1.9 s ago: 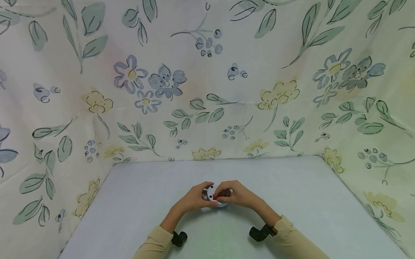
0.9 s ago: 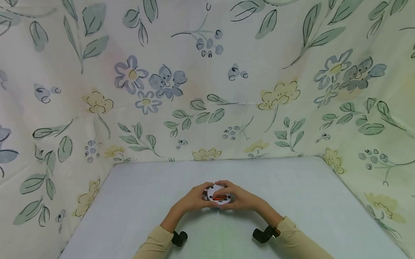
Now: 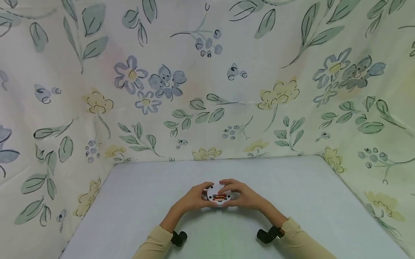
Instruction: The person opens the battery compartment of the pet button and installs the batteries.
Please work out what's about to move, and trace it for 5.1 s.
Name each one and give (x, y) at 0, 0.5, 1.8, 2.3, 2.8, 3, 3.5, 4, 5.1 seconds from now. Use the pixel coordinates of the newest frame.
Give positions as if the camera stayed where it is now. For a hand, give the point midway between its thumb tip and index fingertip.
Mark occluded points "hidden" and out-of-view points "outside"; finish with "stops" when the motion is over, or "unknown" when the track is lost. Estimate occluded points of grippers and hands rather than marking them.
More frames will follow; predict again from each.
white battery cover: hidden (251, 202) (253, 200) (253, 196) (246, 192) (242, 192) (235, 190) (227, 193) (222, 196)
right hand: (221, 201) (239, 190) (252, 203) (251, 199) (246, 194) (242, 195) (234, 192) (226, 196) (220, 200)

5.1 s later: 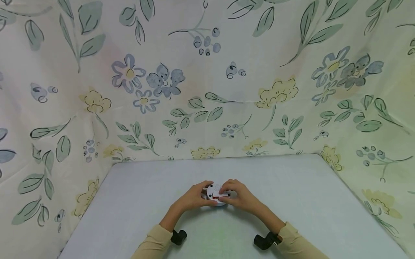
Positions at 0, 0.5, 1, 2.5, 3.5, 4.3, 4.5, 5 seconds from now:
blue and white pet button: (218, 195) (218, 195) (218, 195) (219, 194) (219, 194) (219, 192) (219, 190) (220, 186)
right hand: (219, 199) (220, 200) (220, 200) (218, 191) (219, 192) (222, 192) (221, 191) (220, 187)

